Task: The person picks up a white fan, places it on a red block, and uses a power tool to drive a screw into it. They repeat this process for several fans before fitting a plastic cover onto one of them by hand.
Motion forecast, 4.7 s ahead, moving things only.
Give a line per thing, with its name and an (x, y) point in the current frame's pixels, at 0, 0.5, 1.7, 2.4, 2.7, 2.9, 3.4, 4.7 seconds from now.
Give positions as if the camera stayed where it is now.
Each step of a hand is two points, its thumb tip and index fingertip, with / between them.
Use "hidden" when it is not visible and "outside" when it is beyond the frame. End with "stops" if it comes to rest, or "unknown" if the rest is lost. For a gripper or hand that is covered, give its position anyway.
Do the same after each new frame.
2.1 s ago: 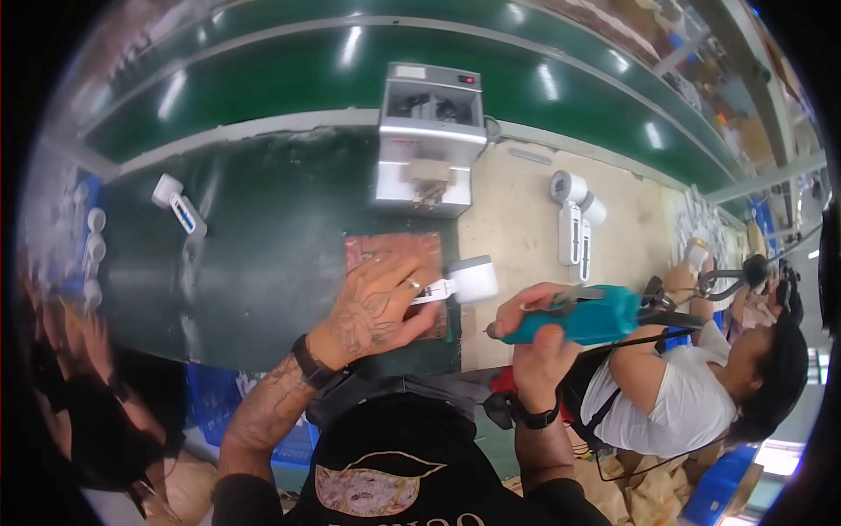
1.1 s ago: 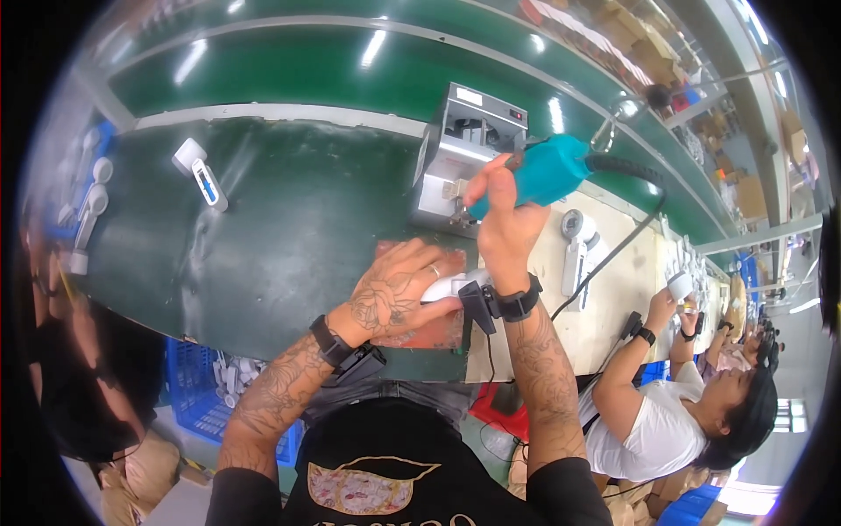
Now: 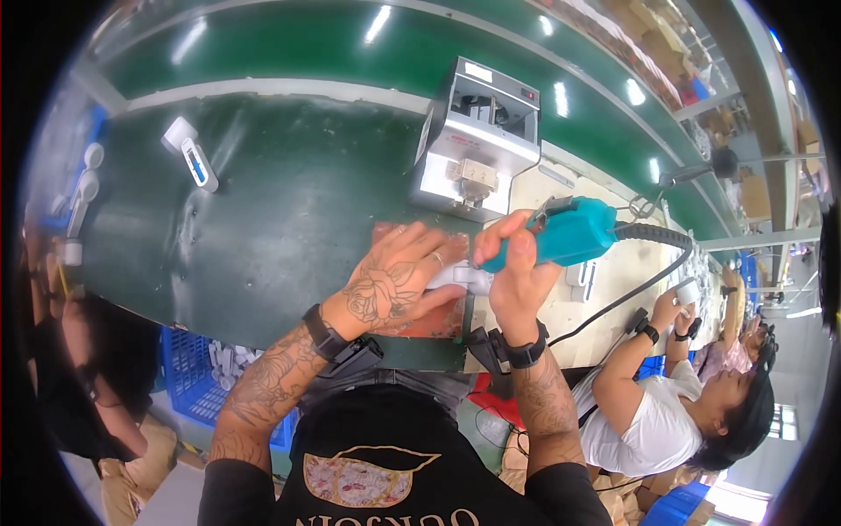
teal electric screwdriver: (557, 237) (563, 160) (520, 271) (599, 317) (531, 291) (517, 287) (513, 301) (583, 358)
white handheld fan: (456, 276) (455, 276) (442, 270) (428, 290) (284, 201) (235, 180) (213, 179) (212, 198)
left hand: (456, 292)/(461, 248) (456, 292)/(461, 251) (444, 280)/(463, 247) (404, 314)/(419, 288) (280, 224)/(265, 200) (229, 205)/(213, 188) (210, 203)/(190, 190) (541, 267)/(542, 252)
right hand: (520, 234)/(504, 226) (529, 148)/(512, 141) (474, 268)/(479, 260) (585, 312)/(575, 292) (517, 298)/(522, 276) (503, 300)/(508, 274) (499, 316)/(507, 288) (563, 362)/(553, 324)

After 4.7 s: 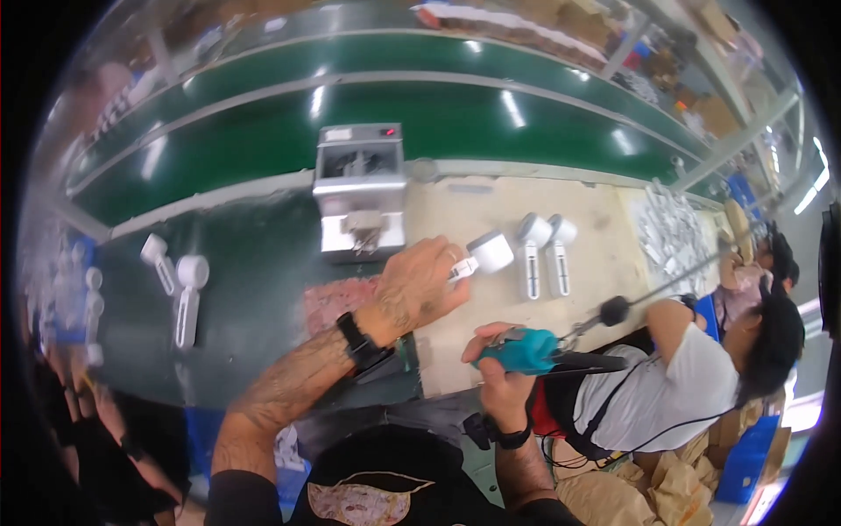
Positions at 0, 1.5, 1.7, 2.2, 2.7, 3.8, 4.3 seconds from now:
teal electric screwdriver: (519, 352) (420, 267) stops
white handheld fan: (469, 264) (382, 340) (385, 342) (384, 343) (383, 345) (377, 350) (376, 350)
white plastic handle cover: hidden (398, 370) (405, 372) (404, 373) (424, 364) (414, 396) (426, 374)
left hand: (460, 278)/(455, 264) (369, 345)/(400, 335) (372, 347)/(403, 339) (373, 347)/(407, 338) (373, 346)/(405, 337) (380, 352)/(407, 341) (377, 352)/(405, 341)
right hand: (482, 362)/(481, 328) (397, 378)/(404, 334) (396, 379)/(399, 337) (399, 379)/(404, 342) (414, 383)/(421, 343) (416, 391)/(394, 366) (417, 392)/(423, 338)

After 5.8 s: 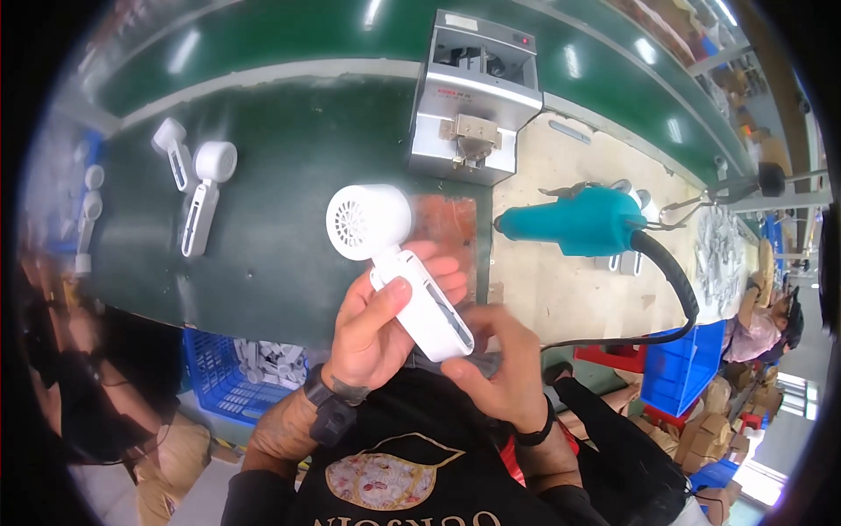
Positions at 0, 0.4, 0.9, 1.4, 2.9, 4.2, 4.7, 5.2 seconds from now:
teal electric screwdriver: (576, 222) (576, 222) (576, 222) (576, 222) (612, 319) (566, 85) (594, 170) (567, 187)
white handheld fan: (398, 270) (394, 263) (393, 262) (366, 241) (471, 261) (466, 240) stops
white plastic handle cover: (420, 317) (416, 307) (416, 302) (391, 285) hidden hidden hidden hidden
left hand: (403, 282)/(428, 245) (386, 275)/(411, 236) (383, 278)/(402, 231) (361, 247)/(380, 210) (447, 277)/(454, 244) (461, 264)/(469, 220) (460, 262)/(465, 219) (458, 264)/(461, 224)
right hand: (441, 365)/(468, 321) (428, 344)/(442, 335) (432, 336)/(441, 331) (422, 353)/(444, 311) (548, 309)/(555, 266) (547, 73)/(510, 75) (568, 163)/(523, 148) (538, 192)/(509, 182)

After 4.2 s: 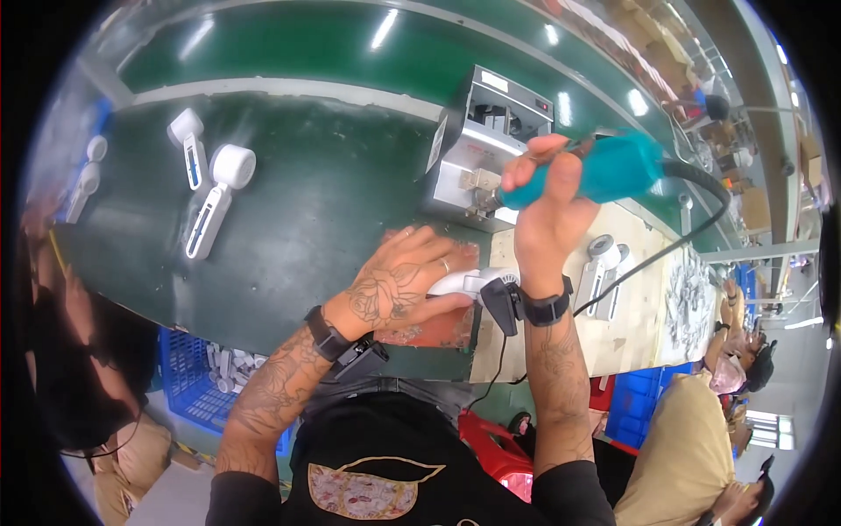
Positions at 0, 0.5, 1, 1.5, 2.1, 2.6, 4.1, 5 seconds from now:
teal electric screwdriver: (589, 172) (599, 243) (578, 254) (575, 233) (585, 221) (585, 287) (630, 388) (610, 357)
white handheld fan: (470, 281) (475, 284) (471, 285) (470, 283) (468, 283) (474, 280) (238, 189) (238, 189)
white handheld fan: (595, 272) (595, 272) (595, 272) (595, 272) (595, 272) (595, 272) (595, 272) (494, 306)
left hand: (463, 302)/(474, 263) (462, 300)/(470, 262) (459, 302)/(466, 266) (460, 298)/(470, 256) (453, 288)/(469, 261) (461, 288)/(477, 254) (592, 289)/(578, 265) (466, 312)/(473, 294)
right hand: (573, 157)/(538, 147) (578, 233)/(537, 210) (551, 253)/(521, 238) (556, 224)/(525, 213) (569, 212)/(536, 200) (558, 287)/(531, 260) (634, 399)/(604, 359) (607, 374)/(566, 333)

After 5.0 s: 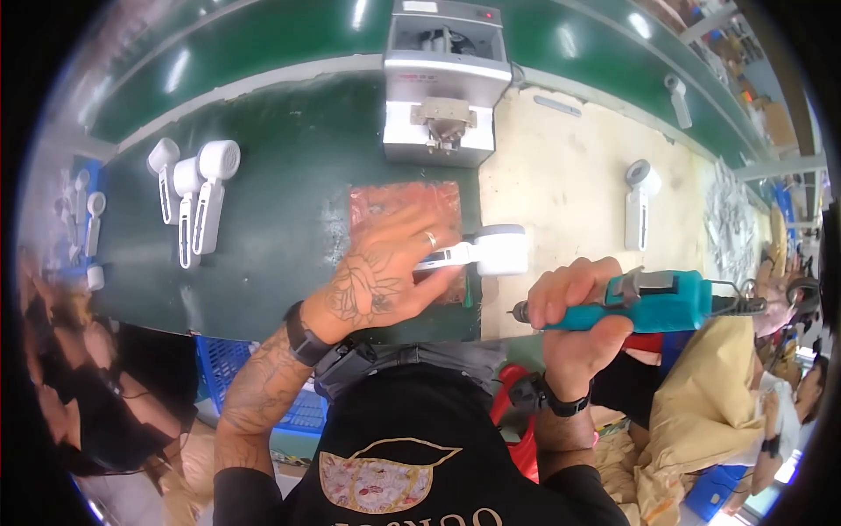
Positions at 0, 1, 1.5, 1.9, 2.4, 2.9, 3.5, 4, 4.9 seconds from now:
teal electric screwdriver: (631, 302) (563, 132) (552, 174) (539, 166) (522, 73) (573, 212) (467, 211) (582, 261) (607, 337)
white handheld fan: (470, 252) (440, 235) (442, 236) (443, 235) (442, 238) (446, 235) (428, 259) (416, 277) (239, 156)
left hand: (452, 265)/(455, 243) (449, 259)/(451, 213) (449, 260)/(448, 215) (447, 257)/(445, 207) (451, 260)/(452, 215) (440, 248)/(447, 208) (417, 255)/(419, 215) (396, 287)/(396, 257) (638, 208)/(619, 186)
right hand: (622, 328)/(571, 275) (522, 117)/(486, 117) (514, 174)/(490, 162) (496, 163)/(481, 168) (477, 56)/(463, 66) (548, 221)/(505, 179) (425, 234)/(443, 193) (526, 273)/(503, 253) (579, 359)/(568, 315)

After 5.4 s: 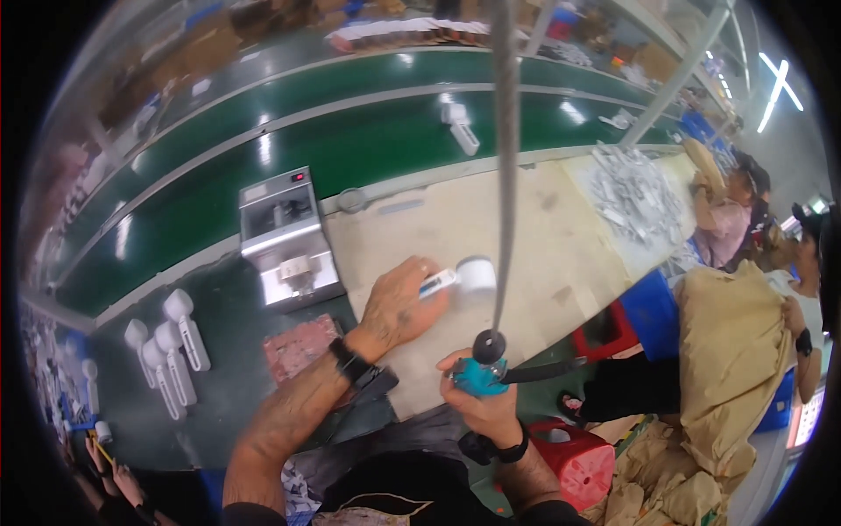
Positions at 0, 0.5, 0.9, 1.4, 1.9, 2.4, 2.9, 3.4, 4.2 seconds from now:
teal electric screwdriver: (478, 377) (381, 283) (321, 229) (300, 250) (331, 287) (327, 277) (293, 232) (338, 314) (349, 315)
white handheld fan: (453, 277) (330, 352) (338, 347) (331, 347) (334, 347) (332, 345) (328, 345) (329, 346) (327, 353)
left hand: (443, 291)/(436, 279) (328, 362)/(319, 347) (339, 362)/(327, 333) (336, 362)/(322, 326) (338, 362)/(326, 331) (335, 359)/(323, 330) (330, 361)/(324, 327) (328, 356)/(324, 331) (331, 360)/(326, 333)
right hand: (436, 396)/(441, 363) (345, 299)/(344, 306) (289, 229)/(291, 232) (273, 257)/(282, 257) (300, 297)/(310, 290) (300, 284)/(309, 288) (266, 243)/(275, 245) (311, 326)/(318, 307) (325, 325)/(330, 320)

